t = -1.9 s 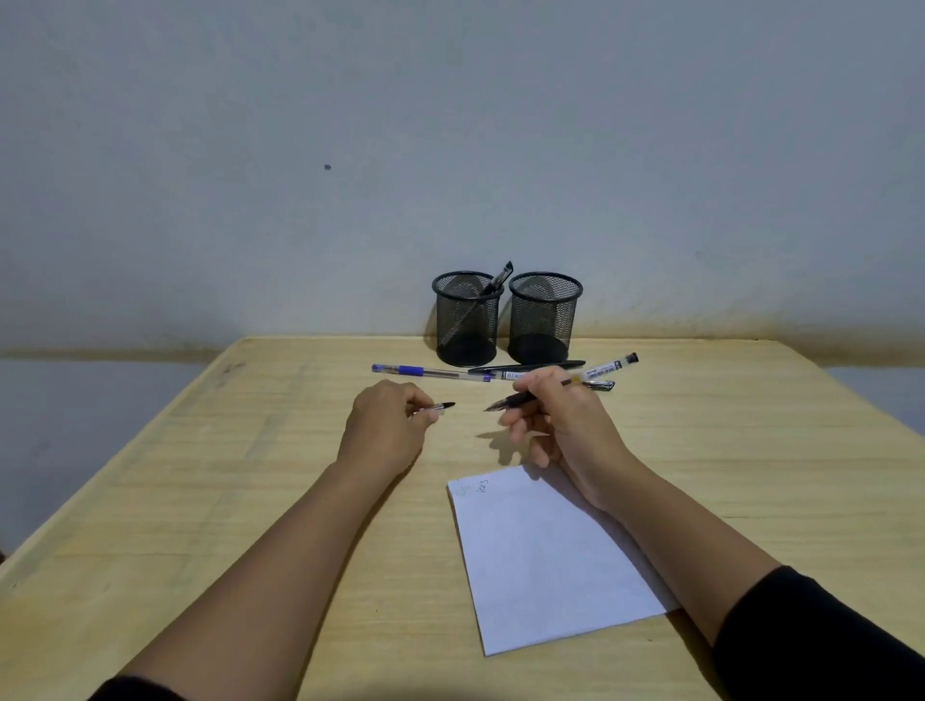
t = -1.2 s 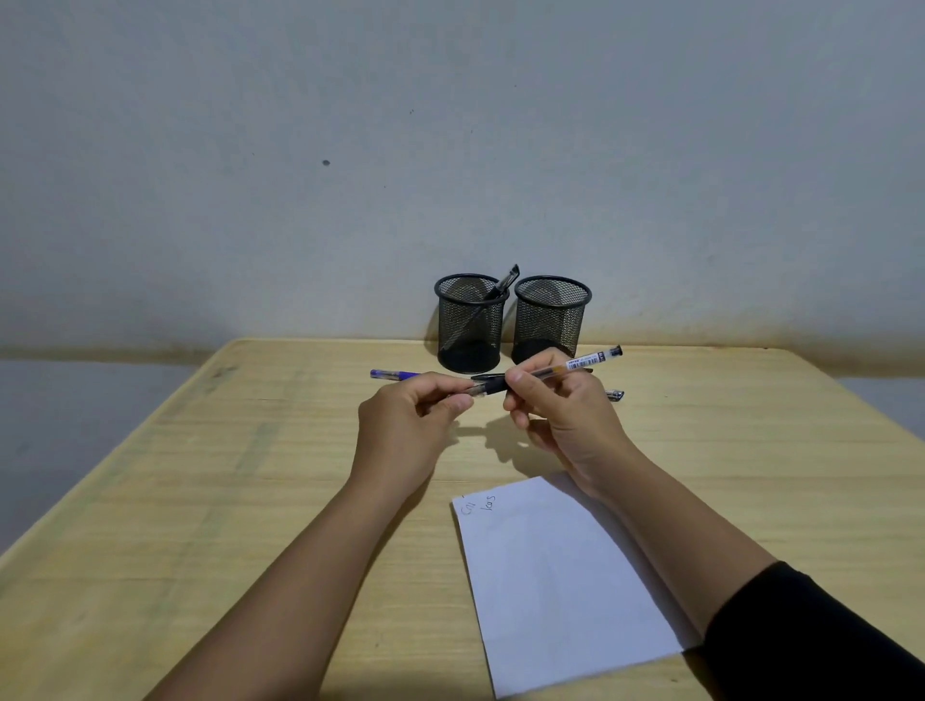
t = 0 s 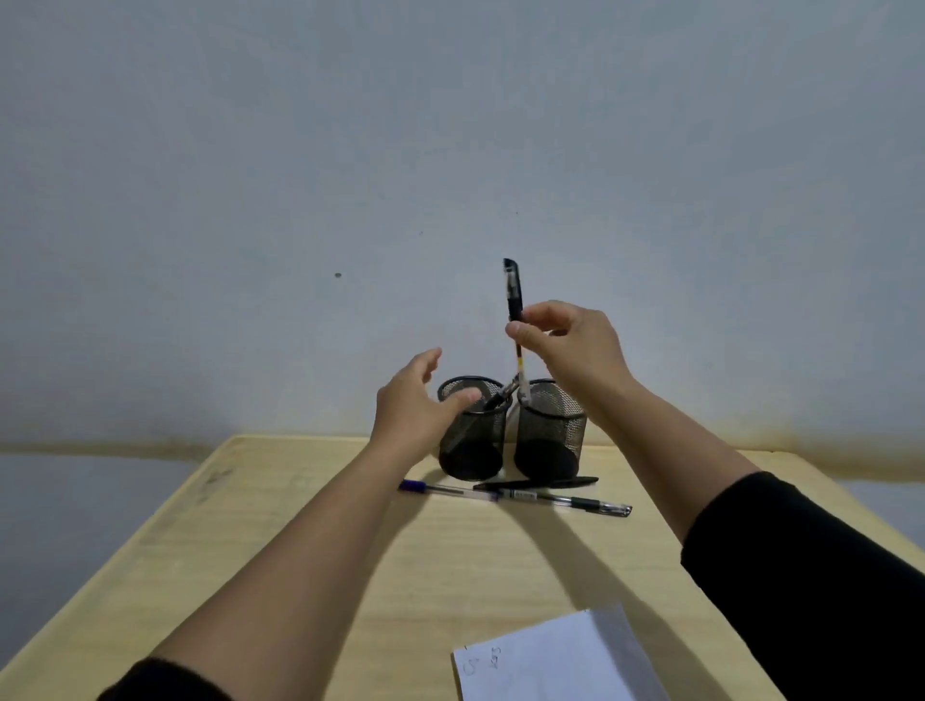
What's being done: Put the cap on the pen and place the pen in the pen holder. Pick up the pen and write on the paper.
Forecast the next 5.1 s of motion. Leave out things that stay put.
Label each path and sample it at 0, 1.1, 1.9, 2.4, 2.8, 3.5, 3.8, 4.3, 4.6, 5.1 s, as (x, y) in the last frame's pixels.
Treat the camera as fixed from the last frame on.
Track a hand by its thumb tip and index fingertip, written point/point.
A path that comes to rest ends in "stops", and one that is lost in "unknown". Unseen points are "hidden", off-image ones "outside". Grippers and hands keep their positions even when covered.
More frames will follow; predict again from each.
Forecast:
clear gel pen with black grip: (517, 335) (463, 403) stops
clear and black pen cap: (512, 278) (453, 367) stops
blue pen: (445, 490) (425, 494) (545, 498) (610, 573) (572, 584) (563, 592) (564, 588) (566, 579) (588, 566) (571, 520)
blue pen cap: hidden (386, 493) (425, 530) (400, 622) (381, 651) (381, 651) (381, 651) (381, 651) (381, 651) (434, 548)
left hand: (480, 390)/(439, 345) (399, 489)/(406, 482) (407, 492)/(414, 505) (397, 578)/(410, 585) (499, 681)/(486, 632) (501, 679)/(497, 618) (501, 678)/(495, 614) (500, 677)/(493, 615) (430, 601)/(435, 549) (429, 538)/(441, 533)
right hand: (508, 321)/(513, 319) (425, 484)/(428, 474) (517, 458)/(506, 473) (555, 533)/(533, 545) (522, 586)/(526, 607) (517, 609)/(518, 638) (517, 608)/(518, 636) (521, 600)/(521, 627) (532, 577)/(536, 597) (524, 505)/(518, 521)

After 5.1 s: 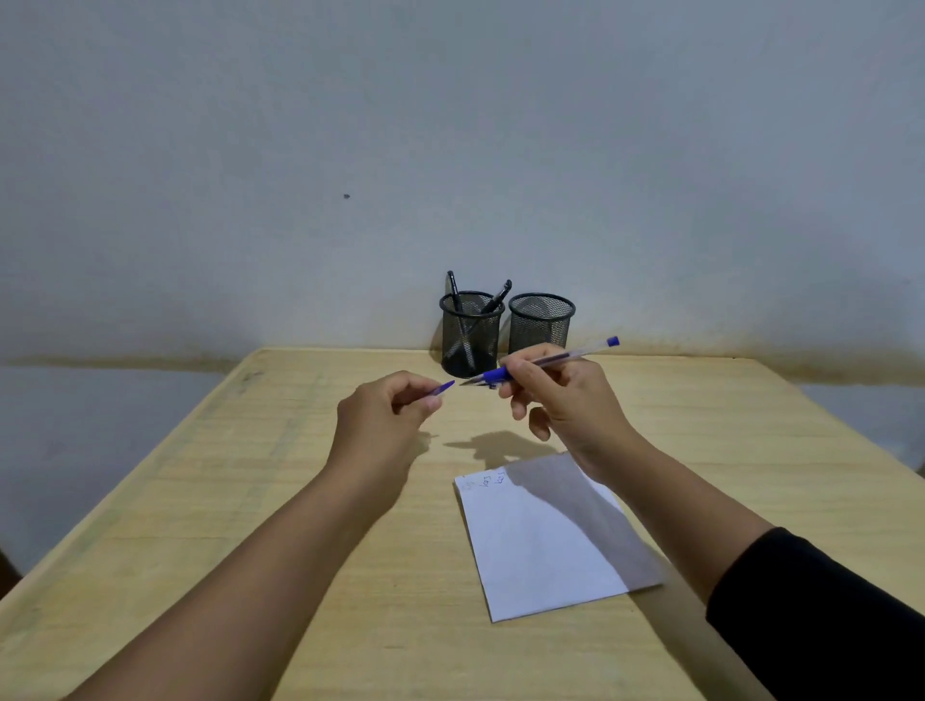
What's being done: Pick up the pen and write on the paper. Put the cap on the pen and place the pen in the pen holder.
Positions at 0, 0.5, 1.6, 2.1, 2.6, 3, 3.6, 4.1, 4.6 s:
blue pen: (543, 361) (541, 357) (496, 245) (469, 293) (467, 313) stops
blue pen cap: (439, 389) (474, 380) (489, 194) (459, 256) (454, 283) stops
clear gel pen with black grip: (537, 387) (537, 387) (537, 387) (537, 387) (537, 387) (537, 387) (549, 392) (581, 362) (520, 330)
clear and black pen cap: (588, 396) (588, 396) (588, 396) (588, 396) (588, 396) (588, 396) (585, 397) (605, 301) (496, 316)
left hand: (435, 394)/(444, 391) (471, 382)/(483, 376) (475, 301)/(440, 270) (478, 314)/(449, 291) (473, 306)/(446, 290) (546, 368)/(544, 348) (552, 388)/(554, 385) (573, 337)/(560, 311) (511, 329)/(516, 305)
right hand: (509, 362)/(504, 372) (504, 360)/(520, 366) (487, 255)/(491, 255) (463, 297)/(468, 294) (508, 289)/(501, 288) (582, 352)/(572, 345) (592, 395)/(589, 395) (591, 303)/(614, 301) (512, 341)/(507, 336)

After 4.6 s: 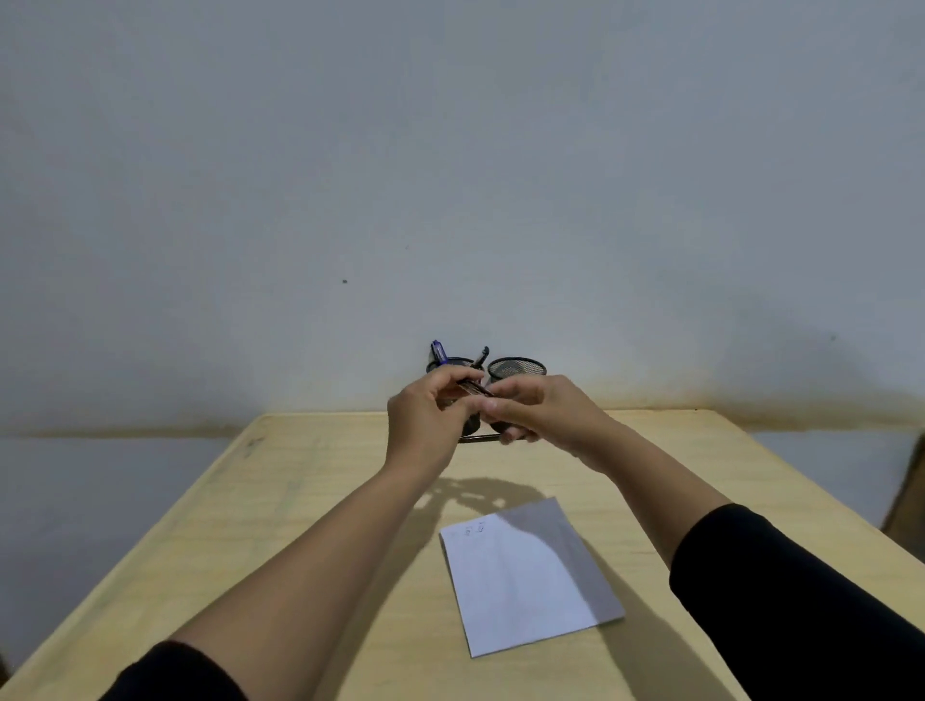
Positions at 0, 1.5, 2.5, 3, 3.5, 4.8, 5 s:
clear gel pen with black grip: (488, 396) (545, 424) (524, 474) (529, 472) (530, 470) (542, 411) (540, 413)
clear and black pen cap: (468, 384) (422, 476) hidden hidden hidden (450, 441) (479, 435)
left hand: (482, 395)/(485, 374) (424, 476)/(429, 472) (487, 548)/(481, 520) (488, 549)/(486, 519) (489, 548)/(485, 516) (470, 444)/(466, 436) (484, 443)/(480, 434)
right hand: (483, 406)/(479, 401) (513, 419)/(492, 422) (495, 501)/(491, 516) (502, 497)/(498, 513) (504, 494)/(502, 510) (514, 408)/(528, 416) (507, 412)/(521, 421)

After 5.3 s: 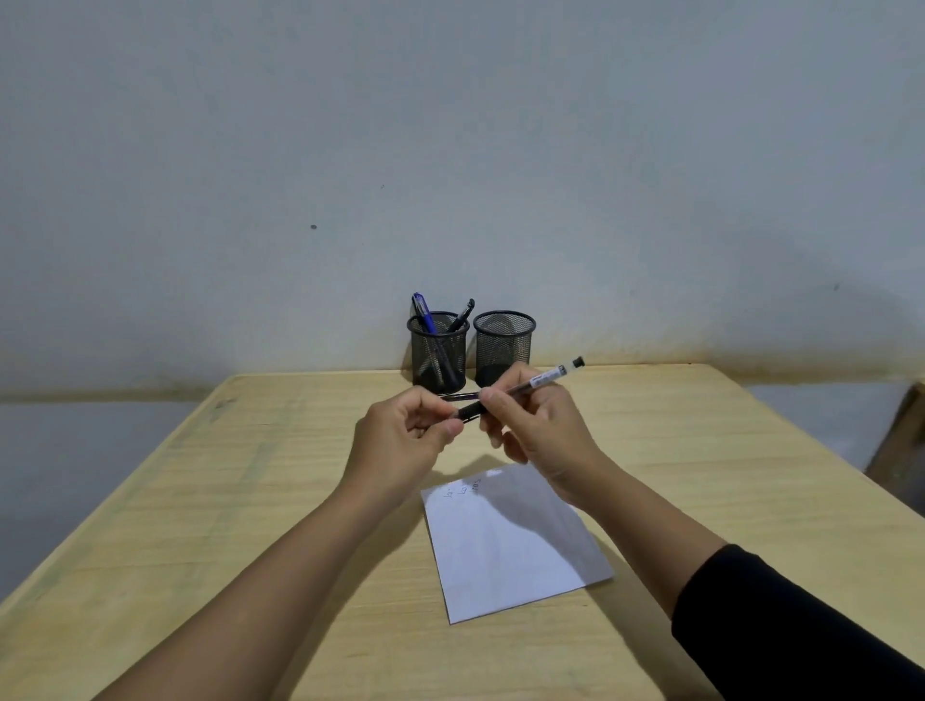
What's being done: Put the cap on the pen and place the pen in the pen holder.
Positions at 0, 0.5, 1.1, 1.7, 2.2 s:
clear gel pen with black grip: (515, 392) (504, 370) (549, 262) (514, 332) (514, 332)
clear and black pen cap: (451, 415) (474, 313) (575, 229) (522, 299) (522, 299)
solid black ballpoint pen: (465, 396) (465, 396) (465, 396) (465, 396) (502, 376)
left hand: (463, 423)/(460, 418) (471, 319)/(486, 309) (516, 319)/(477, 302) (515, 325)/(478, 310) (485, 390)/(483, 373)
right hand: (481, 393)/(492, 402) (502, 357)/(491, 351) (545, 257)/(546, 267) (535, 300)/(540, 297) (529, 394)/(532, 391)

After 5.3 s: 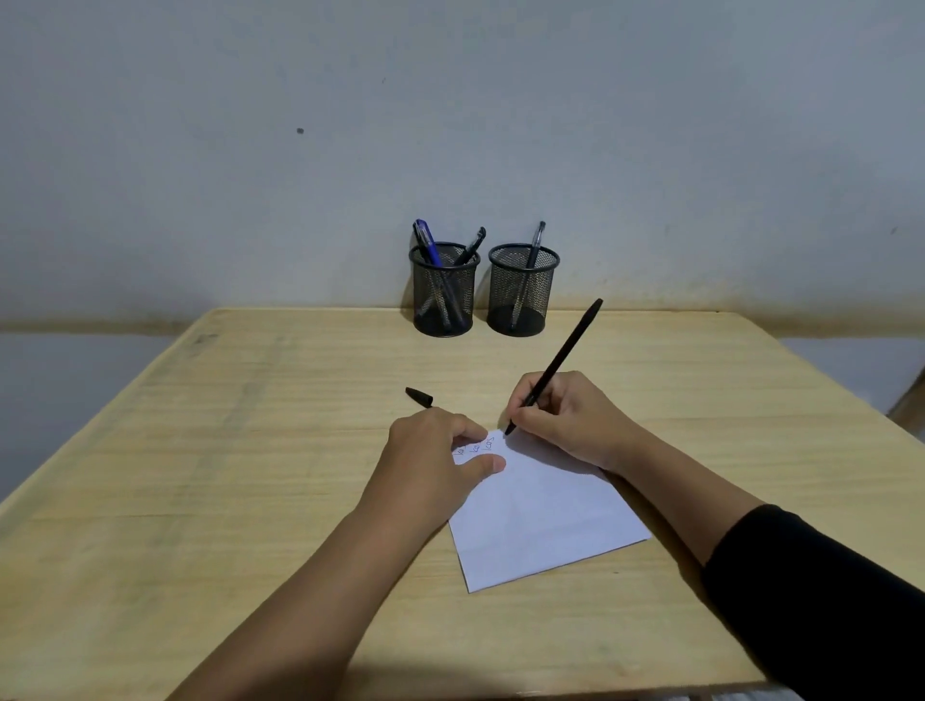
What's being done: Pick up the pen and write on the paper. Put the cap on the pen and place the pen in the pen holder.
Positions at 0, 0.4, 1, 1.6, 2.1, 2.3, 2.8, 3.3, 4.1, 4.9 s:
solid black ballpoint pen: (555, 364) (552, 369) (554, 368) (579, 357) (571, 296) (575, 291) (572, 316) (543, 299) (575, 207) (540, 269)
solid black pen cap: (419, 396) (419, 396) (419, 396) (423, 400) (463, 330) (472, 323) (495, 336) (499, 244) (601, 160) (566, 245)
left hand: (502, 454)/(487, 419) (506, 451)/(490, 415) (503, 449)/(488, 415) (409, 396)/(425, 372) (447, 338)/(455, 328) (459, 329)/(467, 322) (473, 338)/(490, 333) (472, 232)/(500, 227) (537, 268)/(498, 245) (532, 271)/(498, 246)
right hand: (517, 412)/(507, 423) (512, 418)/(507, 428) (514, 413)/(510, 427) (533, 380)/(518, 393) (527, 299)/(518, 306) (531, 295)/(526, 304) (524, 316)/(507, 325) (551, 303)/(532, 296) (560, 208)/(567, 213) (543, 244)/(553, 247)

